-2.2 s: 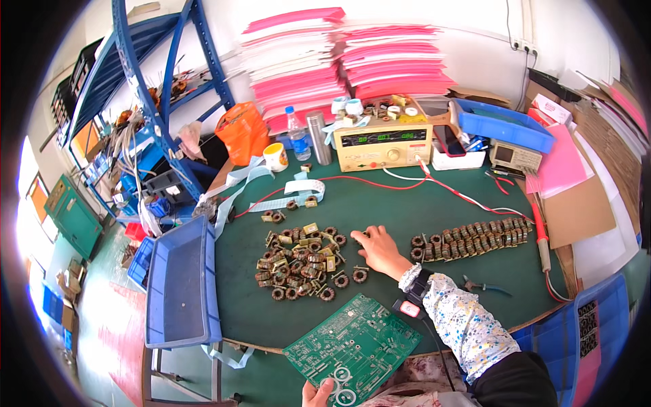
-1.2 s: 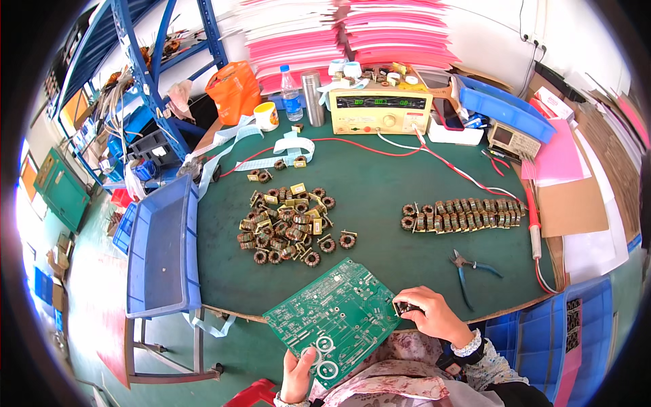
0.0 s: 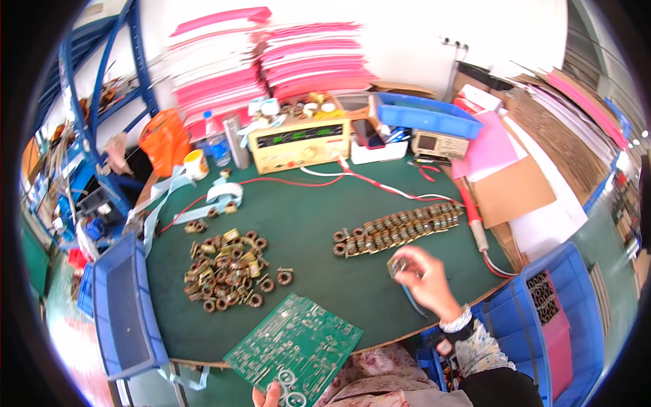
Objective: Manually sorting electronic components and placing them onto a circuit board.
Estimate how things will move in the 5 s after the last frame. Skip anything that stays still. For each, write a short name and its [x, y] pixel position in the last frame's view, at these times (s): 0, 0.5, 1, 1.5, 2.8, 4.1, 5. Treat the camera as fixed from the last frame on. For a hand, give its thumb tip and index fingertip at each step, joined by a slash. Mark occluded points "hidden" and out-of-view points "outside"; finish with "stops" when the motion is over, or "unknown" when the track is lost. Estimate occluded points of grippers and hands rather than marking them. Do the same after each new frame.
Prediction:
green circuit board: [293, 351] [295, 346] [298, 350] [290, 355] [289, 349] [284, 364] [283, 362]
copper-wound toroidal inductor: [398, 267] [460, 216] hidden hidden hidden hidden hidden
copper-wound toroidal inductor: [285, 277] [285, 277] [285, 277] [334, 301] [418, 245] hidden hidden
copper-wound toroidal inductor: [267, 285] [267, 285] [267, 285] [267, 285] [267, 285] [273, 279] [318, 320]
left hand: [277, 387]/[277, 376] [280, 392]/[276, 375] [284, 381]/[283, 370] [272, 387]/[270, 374] [278, 396]/[275, 378] [270, 398]/[269, 387] [270, 393]/[270, 384]
right hand: [401, 276]/[401, 257] [464, 228]/[462, 209] [307, 286]/[294, 265] [335, 306]/[328, 295] [421, 251]/[423, 237] [274, 287]/[278, 272] [322, 331]/[314, 311]

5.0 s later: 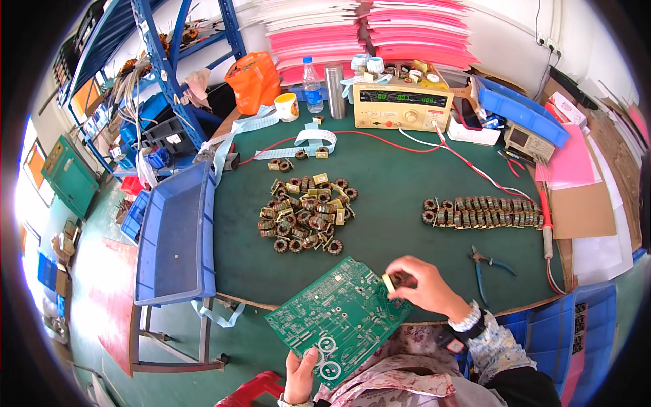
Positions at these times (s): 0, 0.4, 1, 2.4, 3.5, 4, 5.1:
copper-wound toroidal inductor: [396, 282] [414, 300] [402, 305] [422, 232] stops
copper-wound toroidal inductor: [335, 246] [335, 246] [335, 246] [335, 246] [392, 304] [440, 234] [435, 233]
right hand: [390, 295]/[389, 273] [407, 313]/[408, 292] [400, 316]/[398, 296] [408, 266]/[411, 246] [395, 309]/[387, 297] [441, 245]/[441, 225] [401, 263]/[391, 253]

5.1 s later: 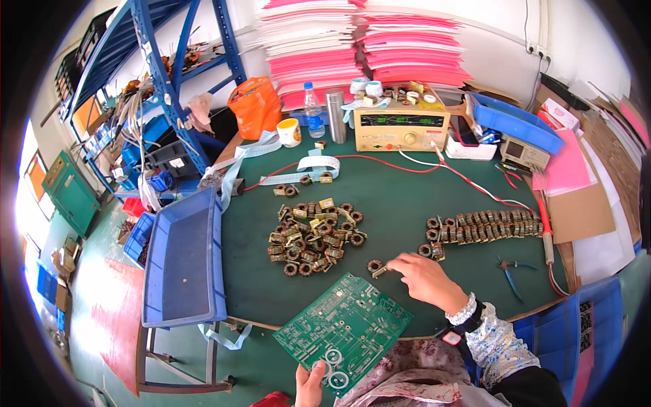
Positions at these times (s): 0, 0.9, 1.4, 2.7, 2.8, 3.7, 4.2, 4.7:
copper-wound toroidal inductor: [376, 268] [412, 315] [402, 316] [451, 249] stops
copper-wound toroidal inductor: [357, 239] [357, 239] [357, 239] [387, 266] [388, 266] [417, 311] [400, 319] [468, 249]
right hand: [408, 281]/[398, 272] [413, 322]/[408, 307] [402, 326]/[396, 312] [391, 271]/[381, 261] [395, 272]/[387, 262] [409, 321]/[407, 304] [400, 328]/[396, 314] [465, 259]/[462, 240]

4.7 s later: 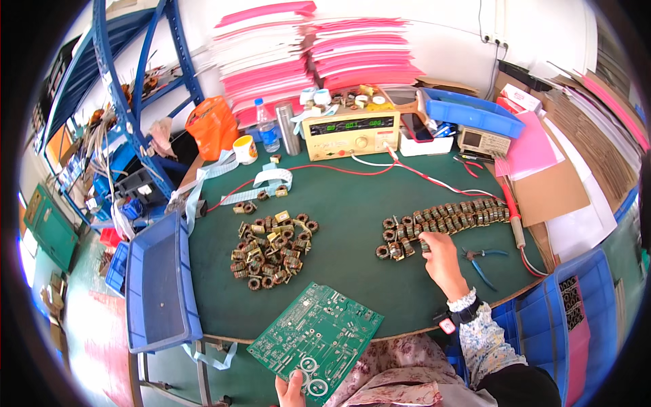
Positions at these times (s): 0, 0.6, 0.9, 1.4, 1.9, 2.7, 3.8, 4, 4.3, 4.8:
blue-handled cutting pliers: [477, 260] [493, 257] [502, 260] stops
copper-wound toroidal inductor: hidden hidden hidden [296, 261] [379, 310] [371, 317] [424, 244] stops
copper-wound toroidal inductor: hidden hidden hidden hidden hidden hidden hidden [297, 254] [359, 298] [385, 316]
left hand: [300, 378]/[298, 364] [298, 385]/[298, 366] [304, 365]/[306, 358] [296, 381]/[296, 371] [305, 370]/[305, 359] [307, 372]/[304, 357] [305, 372]/[304, 361] [301, 378]/[301, 368] [301, 371]/[300, 360] [308, 370]/[307, 358]
right hand: [426, 254]/[419, 236] [483, 264]/[481, 253] [437, 258]/[434, 242] [306, 271]/[300, 264] [376, 307]/[374, 308] [368, 326]/[367, 311] [307, 268]/[292, 253] [309, 266]/[298, 260] [362, 306]/[362, 298] [388, 320]/[390, 316]

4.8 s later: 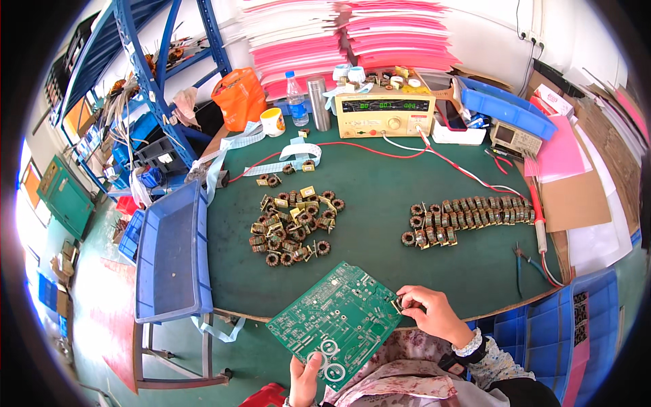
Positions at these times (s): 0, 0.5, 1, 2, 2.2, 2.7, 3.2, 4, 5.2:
copper-wound toroidal inductor: [404, 304] [399, 302] [459, 233] stops
copper-wound toroidal inductor: [322, 247] [322, 247] [322, 247] [398, 302] [405, 304] [405, 311] [405, 300] [468, 233] [468, 233]
copper-wound toroidal inductor: [302, 253] [302, 253] [302, 253] [302, 253] [302, 253] [302, 253] [302, 253] [302, 253] [399, 302]
right hand: [405, 309]/[408, 305] [401, 308]/[401, 289] [458, 242]/[456, 223] [402, 310]/[395, 293] [409, 312]/[402, 296] [414, 314]/[402, 302] [410, 305]/[410, 286] [337, 267]/[327, 251] [388, 300]/[400, 299]

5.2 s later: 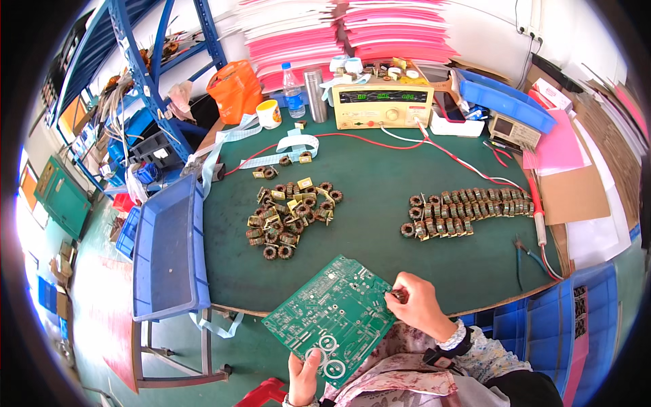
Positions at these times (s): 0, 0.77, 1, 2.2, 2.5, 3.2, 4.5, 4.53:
copper-wound toroidal inductor: [399, 295] [482, 227] [475, 222] stops
copper-wound toroidal inductor: hidden hidden hidden [404, 276] [407, 298] [409, 282] [482, 225] [482, 225]
copper-wound toroidal inductor: hidden hidden hidden [346, 240] [346, 240] [346, 240] [393, 292] [397, 295]
right hand: [387, 293]/[400, 292] [479, 233]/[482, 217] [466, 231]/[468, 210] [406, 287]/[401, 268] [408, 306]/[401, 291] [415, 287]/[414, 270] [395, 298]/[390, 280] [401, 304]/[396, 287]

